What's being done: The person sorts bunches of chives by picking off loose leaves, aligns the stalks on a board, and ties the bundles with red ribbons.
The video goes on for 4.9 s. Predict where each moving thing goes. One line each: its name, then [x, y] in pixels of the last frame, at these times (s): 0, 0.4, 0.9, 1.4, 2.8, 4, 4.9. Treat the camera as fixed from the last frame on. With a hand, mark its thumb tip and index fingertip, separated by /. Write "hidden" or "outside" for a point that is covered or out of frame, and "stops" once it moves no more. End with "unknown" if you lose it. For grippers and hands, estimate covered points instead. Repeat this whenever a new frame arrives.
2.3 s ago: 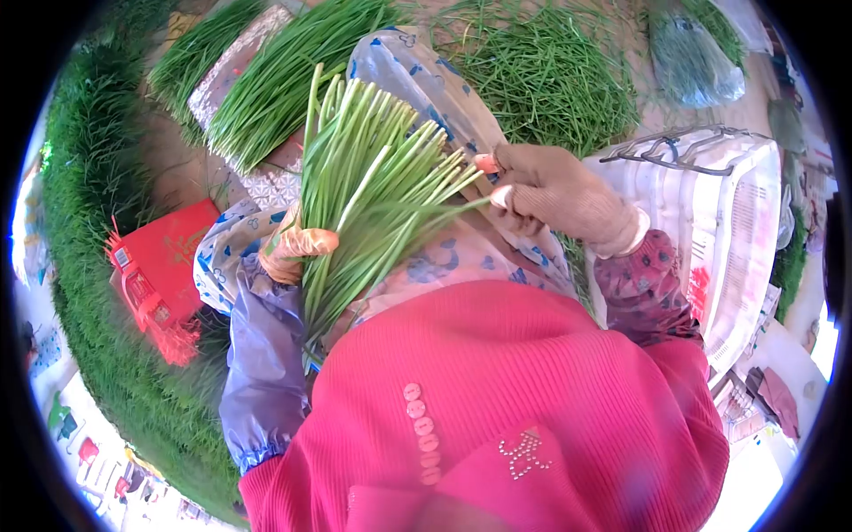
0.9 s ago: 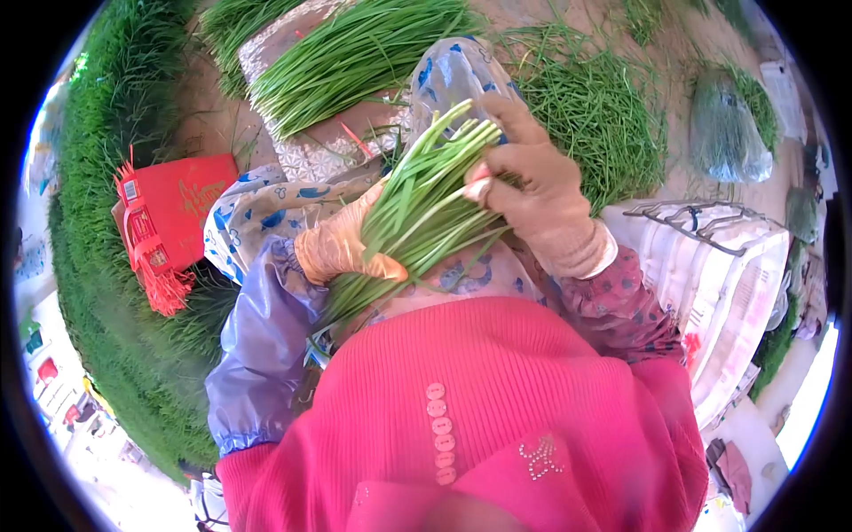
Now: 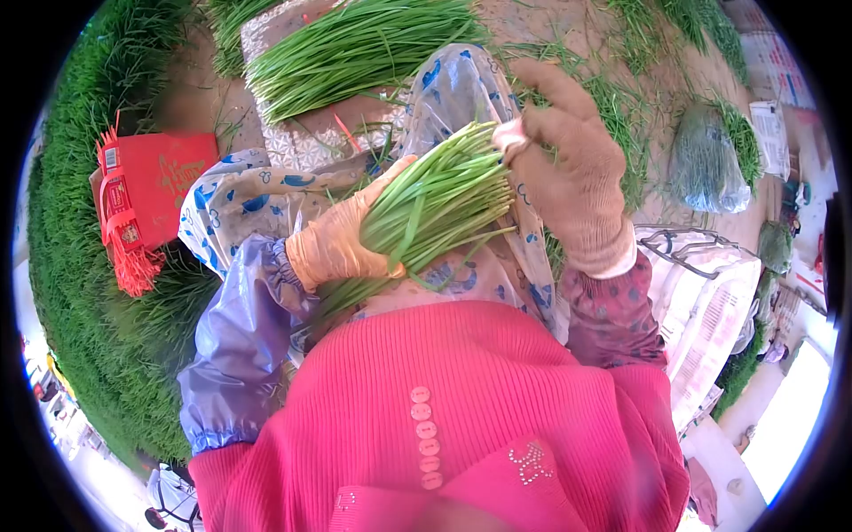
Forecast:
handful of trimmed chives: [423, 213] [425, 221] [430, 219] [416, 225] [436, 224] [404, 213] hidden
left hand: [402, 274]/[422, 164] [404, 279]/[423, 170] [402, 277]/[418, 167] [402, 270]/[407, 169] [408, 286]/[425, 216] [404, 277]/[406, 197] [279, 263]/[290, 76]
right hand: [505, 140]/[514, 124] [473, 171]/[481, 158] [642, 111]/[645, 109] [479, 267]/[460, 250] [512, 147]/[499, 127] [407, 180]/[398, 99] unknown

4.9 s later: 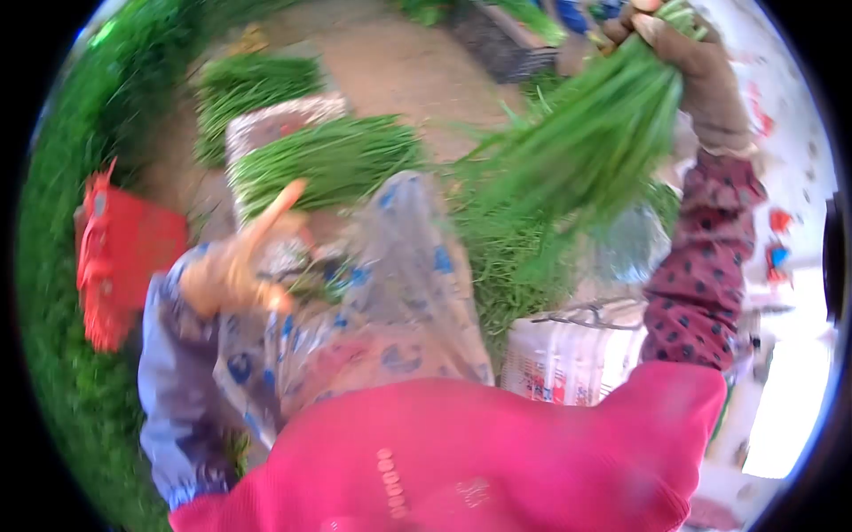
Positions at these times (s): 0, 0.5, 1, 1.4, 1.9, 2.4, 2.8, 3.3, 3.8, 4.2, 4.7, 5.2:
handful of trimmed chives: [606, 120] [379, 255] [356, 227] [181, 121] [295, 125] [298, 152] [309, 154] hidden hidden hidden hidden hidden
left hand: [282, 325]/[297, 187] [380, 225]/[414, 180] [358, 180]/[358, 137] [184, 75]/[167, 43] [262, 97]/[262, 86] [324, 176]/[316, 191] [317, 204]/[303, 150] [288, 182]/[286, 152] [288, 177]/[290, 149] [287, 181]/[299, 146] [287, 199]/[307, 153] [286, 197]/[311, 143]
right hand: [647, 17]/outside [334, 162]/[323, 113] [365, 167]/[353, 100] [377, 138]/[392, 49] [333, 142]/[313, 84] [318, 154]/[298, 131] [299, 171]/[292, 158] [284, 131]/[282, 121] [312, 124]/[314, 118] [305, 133]/[303, 129] [273, 133]/[269, 134] [273, 39]/[264, 37]

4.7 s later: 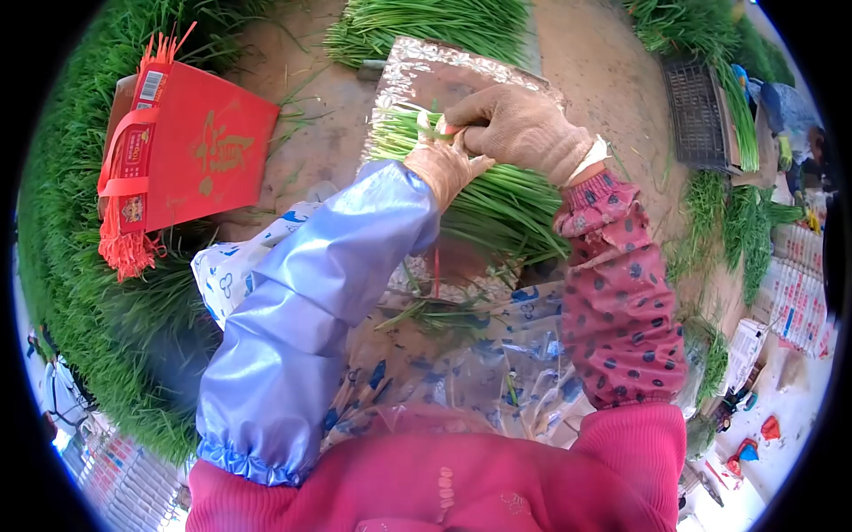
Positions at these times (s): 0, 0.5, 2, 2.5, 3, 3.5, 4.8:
large bundle of chives: [479, 184] [479, 184] [490, 181] [489, 178] [494, 186] [494, 187] [502, 184]
red ribbon tie: [437, 270] [437, 270] [437, 270] [437, 270] [437, 270] [442, 267] [455, 171]
left hand: [431, 212]/[484, 156] [429, 207]/[498, 150] [457, 173]/[462, 136] [461, 166]/[463, 128] [434, 205]/[459, 172] [422, 269]/[429, 262] [457, 150]/[464, 165]
right hand: [468, 128]/[457, 118] [589, 8]/outside [470, 122]/[474, 121] [466, 142]/[472, 136] [472, 135]/[477, 138] [470, 133]/[475, 133] [461, 148]/[458, 138]

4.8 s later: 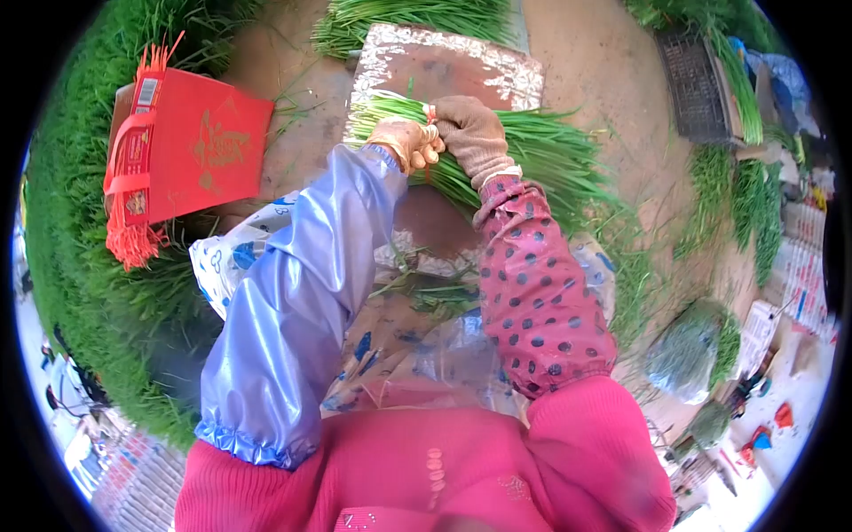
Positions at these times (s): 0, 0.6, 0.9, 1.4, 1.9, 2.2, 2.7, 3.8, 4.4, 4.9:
large bundle of chives: [479, 153] [488, 147] [486, 143] [488, 146] [481, 148] [458, 145] [521, 55] [451, 119] [483, 113] [489, 117]
red ribbon tie: [430, 144] [426, 134] [430, 127] [437, 114] [445, 135] [426, 135] [423, 135] [448, 126] [436, 134] [433, 140]
left hand: [433, 124]/[441, 138] [433, 159]/[424, 166] [448, 138]/[448, 92] [433, 151]/[439, 125] [437, 144]/[442, 129] [425, 140]/[434, 138] [427, 117]/[427, 99] [472, 135]/[464, 124] [439, 131]/[430, 80] [438, 126]/[433, 81]
right hand: [435, 121]/[431, 112] [428, 120]/[430, 119] [437, 115]/[439, 115] [446, 99]/[445, 95] [530, 195]/[524, 113] [547, 190]/[553, 148] outside [461, 113]/[461, 107] [443, 158]/[438, 178] [438, 138]/[430, 158]

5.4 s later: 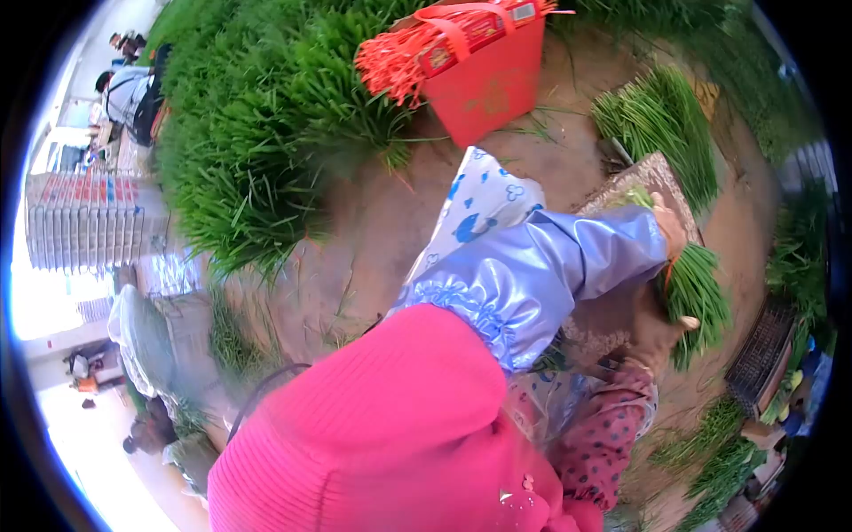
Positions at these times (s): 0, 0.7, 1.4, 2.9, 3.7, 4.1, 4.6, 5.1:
large bundle of chives: [683, 273] [494, 28] [284, 182] hidden hidden hidden hidden hidden
left hand: [670, 251]/[673, 236] [449, 139]/[433, 47] [320, 189]/[316, 187] [596, 150]/[600, 133] [581, 128]/[572, 127] [595, 119]/[576, 116] [595, 116]/[575, 113] [578, 117]/[576, 130]
right hand: [670, 290]/[666, 275] [478, 115]/[489, 85] [539, 151]/[532, 109] [676, 151]/[694, 120] [635, 120]/[635, 83] [635, 121]/[635, 105] [635, 101]/[645, 76] [635, 107]/[636, 85]

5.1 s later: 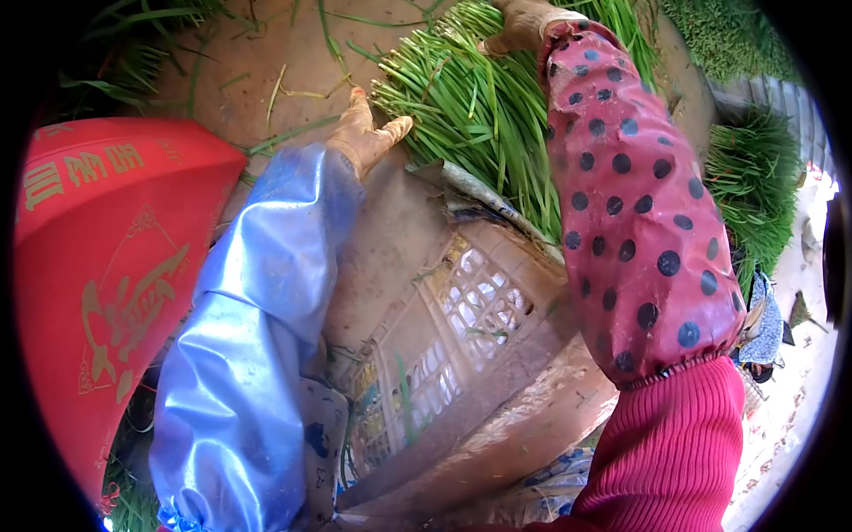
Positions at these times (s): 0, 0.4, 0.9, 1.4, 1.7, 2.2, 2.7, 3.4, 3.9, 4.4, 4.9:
handful of untrimmed chives: [513, 47] [551, 53] [623, 113] [576, 154] [588, 155] [590, 193] [645, 185] [742, 399] hidden outside hidden
left hand: [363, 97]/[368, 115] [391, 112]/[356, 88] [537, 105]/[501, 22] [603, 102]/[568, 58] [577, 117]/[555, 95] [514, 68]/[514, 39] [518, 62]/outside outside/[623, 470] unknown
right hand: [497, 50]/outside [515, 37]/[521, 17] [604, 71]/[609, 50] [537, 142]/[563, 65] [556, 128]/[571, 89] [552, 191]/[556, 142] [622, 151]/[627, 108] [790, 386]/[800, 372] unknown

